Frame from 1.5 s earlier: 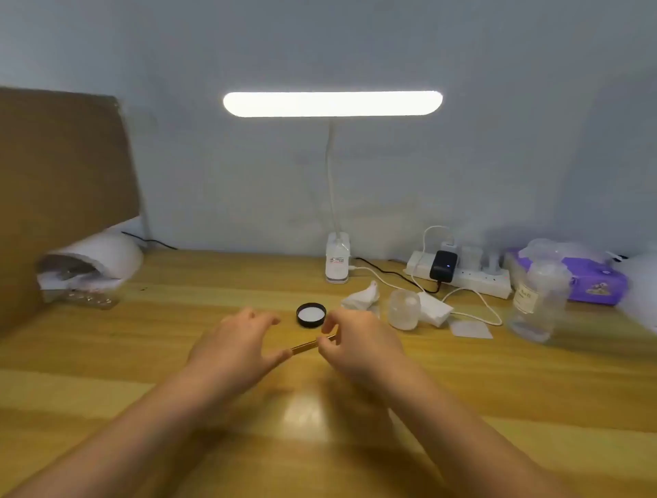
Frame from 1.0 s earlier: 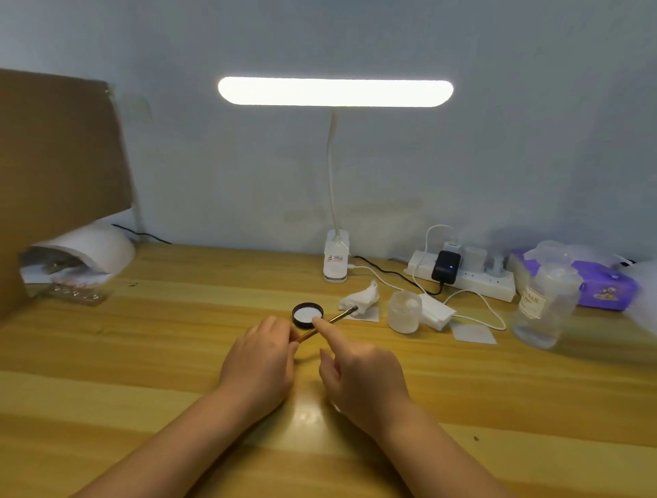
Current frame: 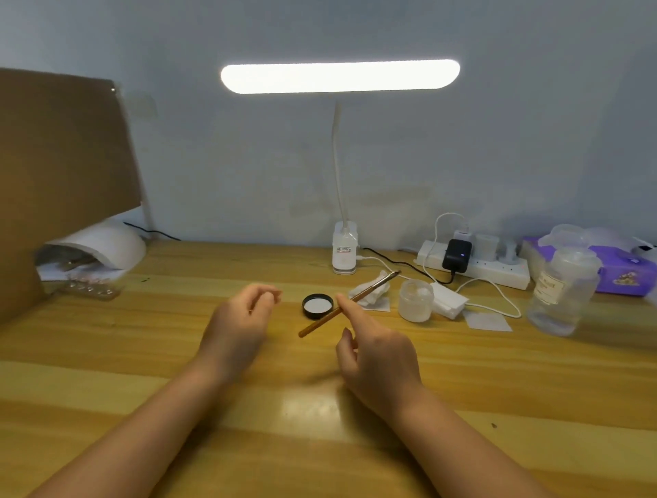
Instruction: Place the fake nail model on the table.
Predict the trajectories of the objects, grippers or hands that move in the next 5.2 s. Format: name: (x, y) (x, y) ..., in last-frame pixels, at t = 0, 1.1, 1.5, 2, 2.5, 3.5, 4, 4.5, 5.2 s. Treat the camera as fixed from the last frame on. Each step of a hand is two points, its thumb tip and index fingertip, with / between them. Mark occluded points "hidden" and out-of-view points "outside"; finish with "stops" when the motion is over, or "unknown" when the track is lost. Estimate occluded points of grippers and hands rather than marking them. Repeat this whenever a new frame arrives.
brown-handled nail brush: (348, 304) (336, 304) (389, 274) (465, 306) (455, 314) (411, 329) (385, 315) (350, 292) (348, 267)
wooden fake nail display stand: (88, 291) (87, 298) (220, 358) (391, 350) (396, 350) (409, 352) stops
small frosted jar: (416, 301) (416, 301) (416, 301) (416, 301) (416, 301) (416, 301) (416, 301) (416, 301) (426, 276)
pink fake nail on metal peg: hidden hidden (253, 338) (419, 339) (427, 339) hidden hidden (436, 341) (436, 341)
left hand: (272, 293)/(283, 292) (113, 317)/(99, 323) (199, 363)/(192, 361) (362, 339)/(354, 323) (354, 344)/(353, 315) (421, 363)/(407, 334) (386, 315)/(382, 315) (358, 299)/(351, 277) (347, 269)/(345, 256)
right hand: (341, 333)/(333, 289) (330, 344)/(318, 299) (385, 303)/(374, 268) (467, 330)/(451, 294) (456, 339)/(438, 305) (431, 351)/(404, 307) (409, 338)/(391, 282) (414, 306)/(441, 263) (411, 292)/(436, 236)

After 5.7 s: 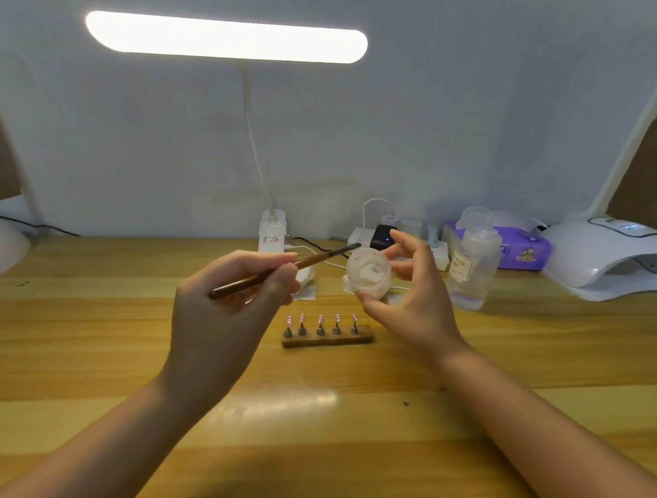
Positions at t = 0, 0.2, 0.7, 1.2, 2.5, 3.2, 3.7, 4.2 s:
brown-handled nail brush: (284, 271) (284, 286) (303, 301) (300, 304) (256, 274) (253, 283) (254, 301) (229, 296)
small frosted jar: (368, 272) (363, 273) (346, 280) (340, 285) (356, 282) (378, 271) (368, 298) (366, 302)
left hand: (288, 273)/(294, 260) (291, 266)/(297, 269) (320, 303)/(328, 284) (315, 301)/(325, 289) (254, 266)/(273, 264) (259, 278)/(277, 277) (248, 293)/(261, 285) (225, 291)/(239, 280)
right hand: (352, 293)/(387, 230) (348, 295)/(381, 231) (335, 309)/(361, 236) (328, 313)/(353, 238) (335, 306)/(368, 231) (359, 283)/(398, 227) (360, 306)/(390, 256) (369, 258)/(381, 226)

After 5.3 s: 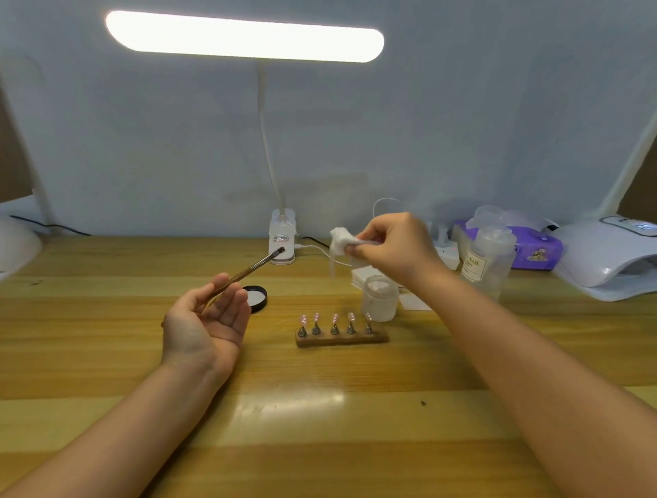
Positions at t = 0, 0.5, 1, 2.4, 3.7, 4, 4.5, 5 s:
brown-handled nail brush: (224, 286) (225, 255) (310, 234) (274, 275) (300, 297) (305, 299) (298, 288) (279, 283)
wooden fake nail display stand: (342, 338) (342, 338) (342, 338) (342, 338) (351, 340) (355, 342) (370, 344) (376, 346)
crumpled white tissue: (346, 242) (329, 241) (368, 260) (417, 302) (409, 297) stops
flat white wipe: (333, 264) (303, 249) (329, 309) stops
pink fake nail on metal peg: (369, 324) (369, 324) (369, 324) (369, 324) (373, 324) (374, 324) (388, 328) (388, 326)
left hand: (217, 287)/(232, 273) (226, 243)/(238, 239) (340, 262)/(332, 230) (287, 299)/(288, 275) (313, 337)/(315, 302) (316, 343)/(320, 305) (336, 313)/(313, 291) (285, 277)/(304, 267)
right hand: (345, 245)/(357, 249) (327, 240)/(335, 242) (363, 261)/(363, 238) (414, 311)/(421, 301) (388, 317)/(380, 317) (379, 325)/(378, 314) (379, 339)/(383, 322) (382, 331)/(384, 318)

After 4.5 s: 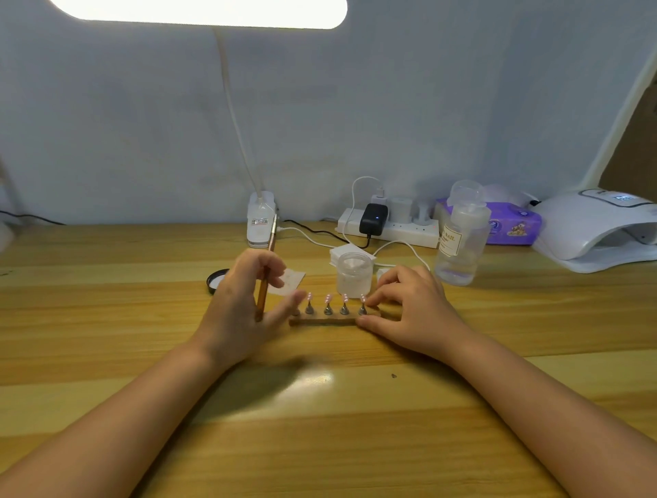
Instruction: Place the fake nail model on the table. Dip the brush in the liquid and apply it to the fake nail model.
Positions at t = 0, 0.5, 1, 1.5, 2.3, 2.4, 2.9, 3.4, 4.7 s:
brown-handled nail brush: (267, 267) (247, 262) (255, 249) (299, 313) (309, 328) (310, 327) (305, 324) stops
pink fake nail on metal peg: (362, 305) (363, 303) (359, 304) (360, 285) stops
left hand: (306, 290)/(283, 270) (253, 256)/(274, 246) (263, 237)/(282, 228) (317, 290)/(333, 281) (329, 310)/(339, 295) (330, 309)/(340, 295) (321, 305)/(335, 296) (318, 304)/(335, 299) (325, 305)/(338, 301)
right hand: (353, 316)/(359, 299) (356, 308)/(359, 296) (357, 304)/(357, 301) (357, 289)/(355, 283) (363, 289)/(357, 278) stops

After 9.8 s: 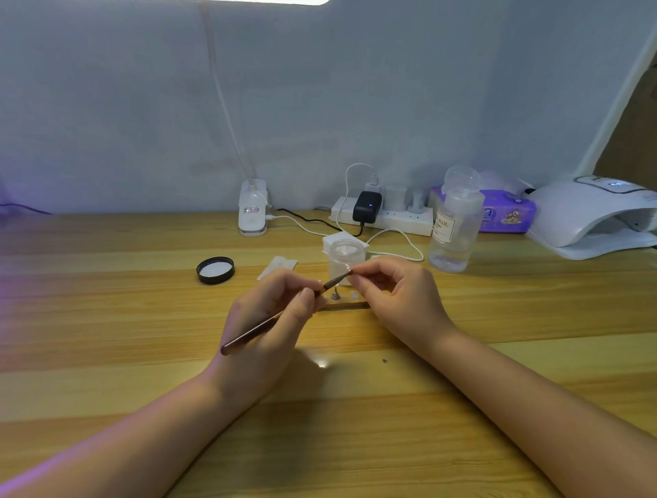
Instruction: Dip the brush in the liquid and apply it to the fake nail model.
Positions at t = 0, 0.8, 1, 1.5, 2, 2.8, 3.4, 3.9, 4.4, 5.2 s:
brown-handled nail brush: (286, 311) (276, 309) (276, 306) (274, 304) (272, 296) (279, 258) (274, 249) (246, 224) (261, 244) (285, 266)
crumpled white tissue: hidden (378, 260) (378, 260) (389, 269) (382, 261) (313, 266) (307, 262) (294, 219) (300, 248) (326, 274)
pink fake nail on metal peg: (350, 272) (353, 272) (349, 284) (352, 289) (352, 289) (352, 289) (352, 289) (352, 289) (352, 289) hidden
left hand: (312, 294)/(327, 290) (301, 289)/(313, 281) (298, 284)/(311, 276) (296, 284)/(308, 275) (295, 273)/(318, 260) (308, 274)/(318, 248) (312, 257)/(323, 244) (291, 216)/(302, 201) (314, 253)/(312, 237) (339, 278)/(339, 260)
right hand: (352, 278)/(346, 269) (355, 277)/(351, 273) (348, 284)/(349, 283) (382, 272)/(390, 259) (389, 264)/(389, 255) (313, 281)/(320, 230) (300, 298)/(327, 180) (310, 287)/(301, 236) (291, 306)/(285, 244) (319, 267)/(337, 254)

